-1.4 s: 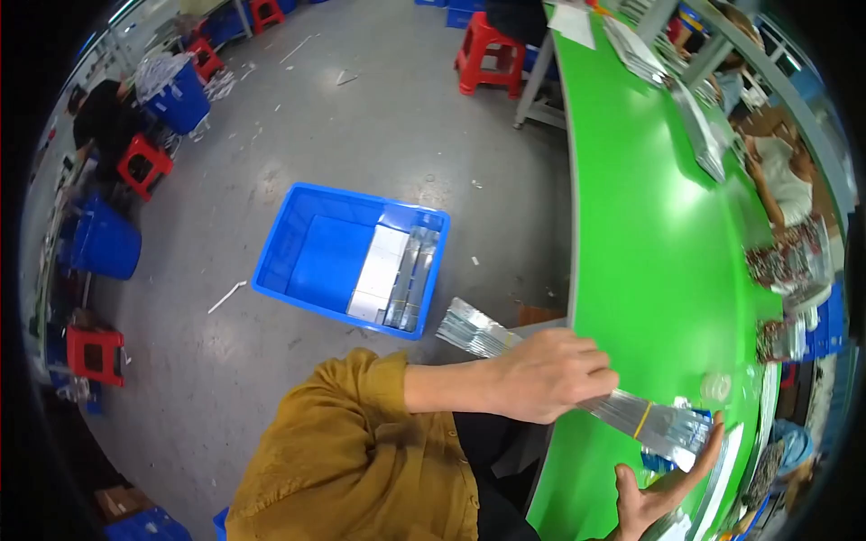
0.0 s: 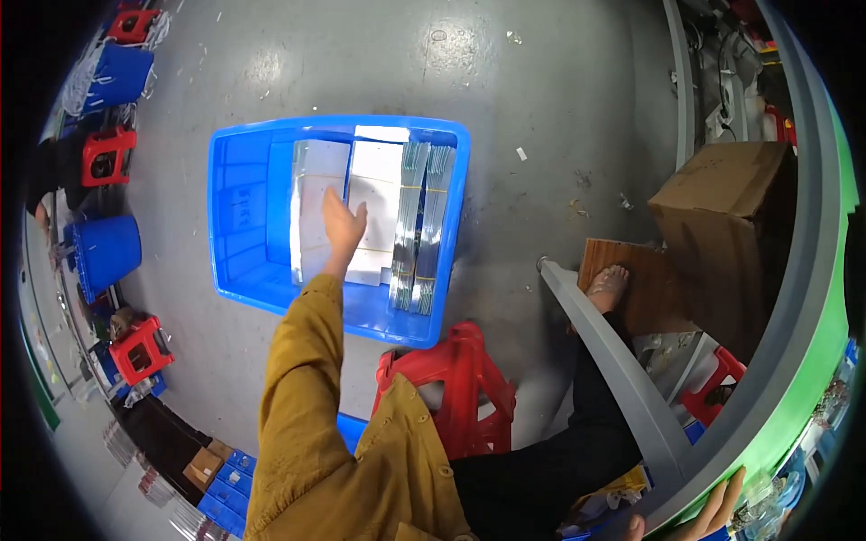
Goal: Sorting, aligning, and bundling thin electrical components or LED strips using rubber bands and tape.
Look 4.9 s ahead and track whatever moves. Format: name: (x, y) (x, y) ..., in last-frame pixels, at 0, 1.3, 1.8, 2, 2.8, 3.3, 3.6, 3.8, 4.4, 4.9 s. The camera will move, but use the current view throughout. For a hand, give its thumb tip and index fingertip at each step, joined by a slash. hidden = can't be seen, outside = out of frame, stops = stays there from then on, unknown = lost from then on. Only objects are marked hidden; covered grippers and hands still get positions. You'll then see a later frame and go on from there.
banded bundle of white panels: (318, 210) (312, 206) (314, 205) (320, 202) (381, 215) (370, 218) (379, 258) (388, 295) (441, 466) (441, 466)
banded bundle of white panels: (376, 203) (394, 221) (400, 217) stops
left hand: (355, 201)/(328, 186) (394, 227)/(375, 203) (308, 236)/(288, 234) (319, 236)/(303, 233) (381, 240)/(360, 233) (377, 232)/(344, 228) (362, 284)/(337, 237) unknown

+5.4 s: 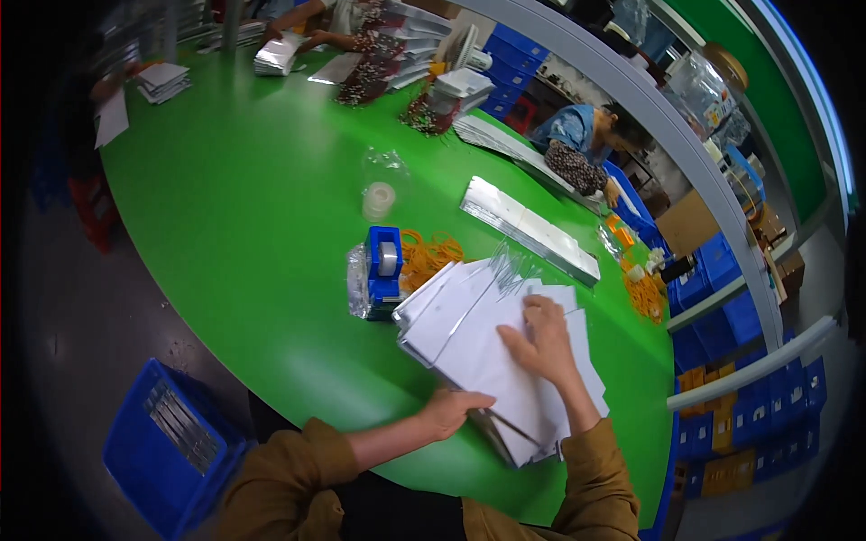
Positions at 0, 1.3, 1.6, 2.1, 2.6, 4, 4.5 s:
stack of white wired panels: (484, 352) (473, 364) (450, 378) (386, 363) (359, 356) (398, 419) (376, 384)
left hand: (487, 403)/(487, 379) (459, 399)/(470, 385) (428, 416)/(438, 392) (377, 414)/(383, 385) (387, 435)/(383, 393) (355, 380)/(313, 311) (337, 352)/(328, 306)
right hand: (500, 332)/(524, 317) (563, 324)/(580, 299) (604, 296)/(609, 286) (447, 386)/(468, 339) (394, 334)/(396, 343) (443, 478)/(448, 413) (456, 431)/(438, 387)

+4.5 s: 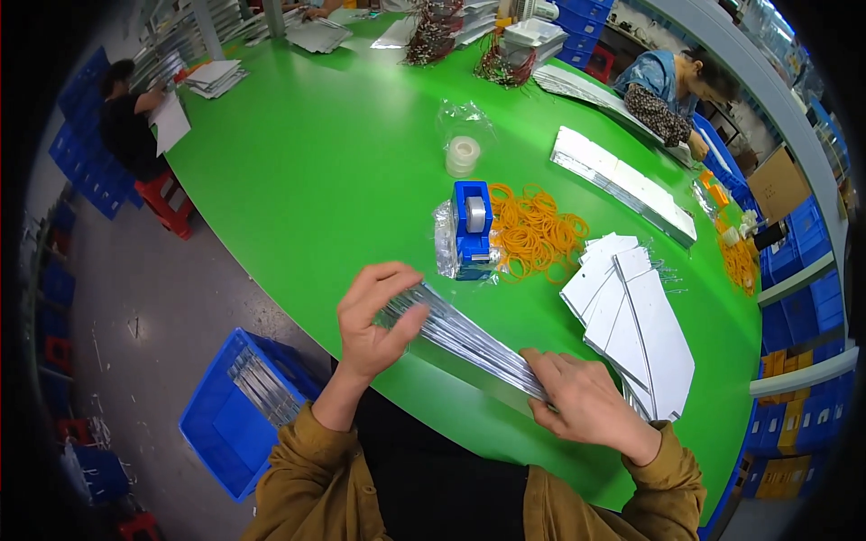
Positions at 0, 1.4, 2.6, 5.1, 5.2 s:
stack of white wired panels: (467, 345) (488, 366) (481, 397) stops
left hand: (425, 312)/(415, 266) (381, 295)/(393, 270) (369, 308)/(390, 295) (368, 309)/(387, 295) unknown
right hand: (539, 400)/(527, 352) (599, 406)/(593, 393) (544, 427)/(539, 380) (538, 438)/(542, 405) unknown

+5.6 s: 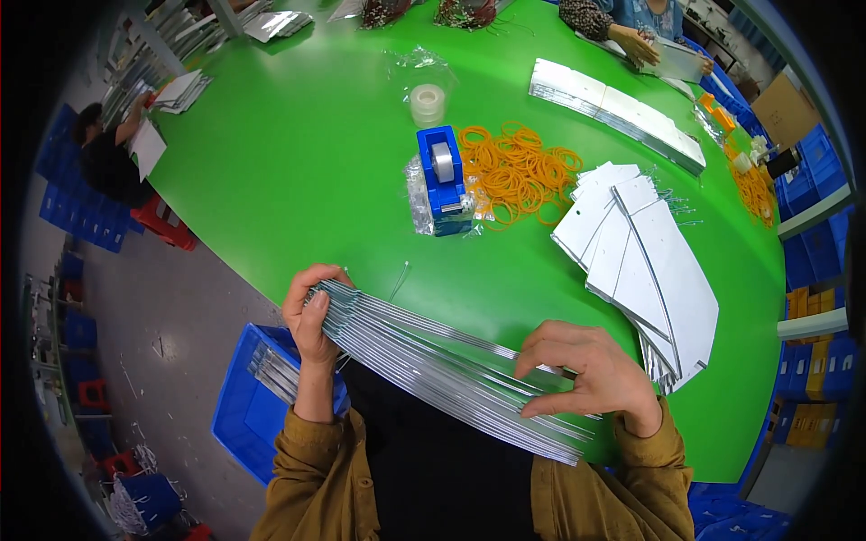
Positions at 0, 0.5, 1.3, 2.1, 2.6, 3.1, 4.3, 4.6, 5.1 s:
stack of white wired panels: (447, 375) (442, 377) (428, 376) (407, 419) (370, 428) (405, 393) (406, 384) (403, 385) (438, 359)
left hand: (322, 299)/(337, 269) (322, 311)/(333, 275) (315, 321)/(332, 303) (301, 345)/(317, 353) (224, 329)/(239, 344) (268, 304)/(285, 322) (289, 308)/(308, 324) (288, 309)/(308, 325) (340, 287)/(337, 245)
right hand: (527, 412)/(527, 378) (527, 410)/(527, 377) (534, 407)/(524, 380) (444, 399)/(420, 396) (529, 222)/(565, 230) (449, 343)/(488, 336) (444, 417)/(432, 324) (444, 413)/(428, 328) (471, 375)/(449, 317)

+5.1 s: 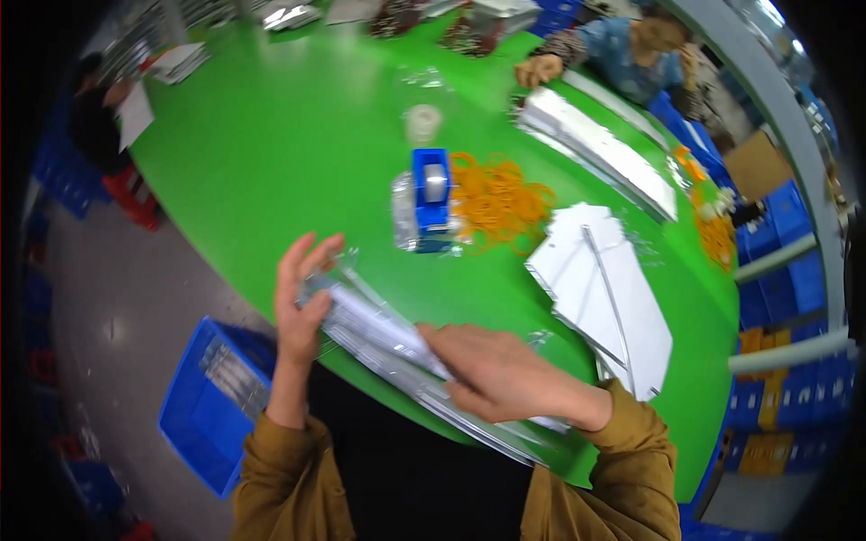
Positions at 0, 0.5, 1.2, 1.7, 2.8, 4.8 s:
stack of white wired panels: (419, 368) (457, 382) (426, 341) (392, 363) (390, 331) (374, 373)
single white wired panel: (625, 304) (629, 302) (687, 230) hidden hidden hidden
left hand: (325, 291)/(323, 248) (318, 286)/(327, 290) (274, 301)/(285, 299) (285, 316)/(297, 309) (254, 320)/(235, 270) (431, 381)/(426, 376)
right hand: (450, 384)/(431, 327) (618, 313)/(641, 283) (718, 328)/(717, 320) (441, 393)/(441, 390) (476, 361)/(512, 317) unknown

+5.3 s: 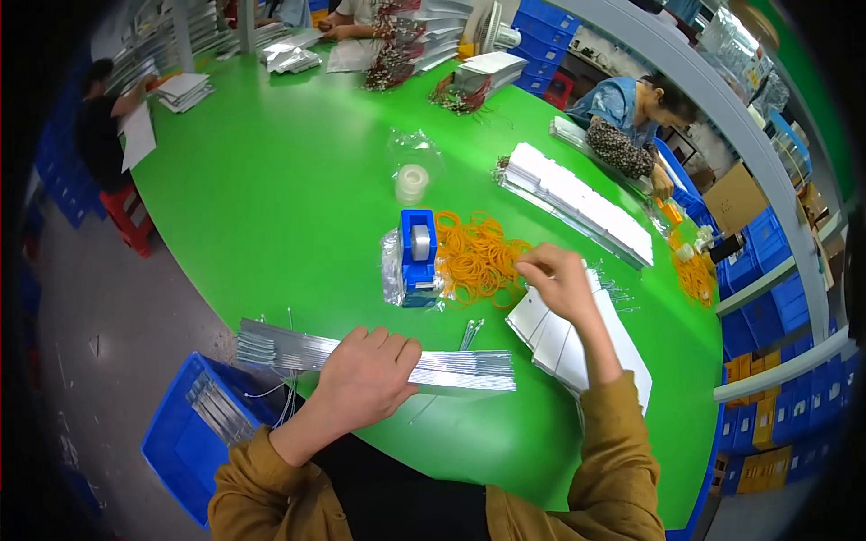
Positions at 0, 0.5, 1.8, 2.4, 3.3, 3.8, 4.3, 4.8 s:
stack of white wired panels: (379, 362) hidden hidden (403, 371) (428, 394) (426, 339) (408, 410) (352, 372)
yellow rubber band: hidden (489, 268) (548, 295) (483, 379) (444, 343) (436, 284) (341, 323) (260, 361)
right hand: (521, 272)/(520, 272) (490, 266)/(490, 262) (542, 299)/(537, 247) (473, 405)/(467, 308) (516, 400)/(521, 327) (482, 350)/(504, 305) (418, 365)/(402, 365) (464, 313)/(466, 310)

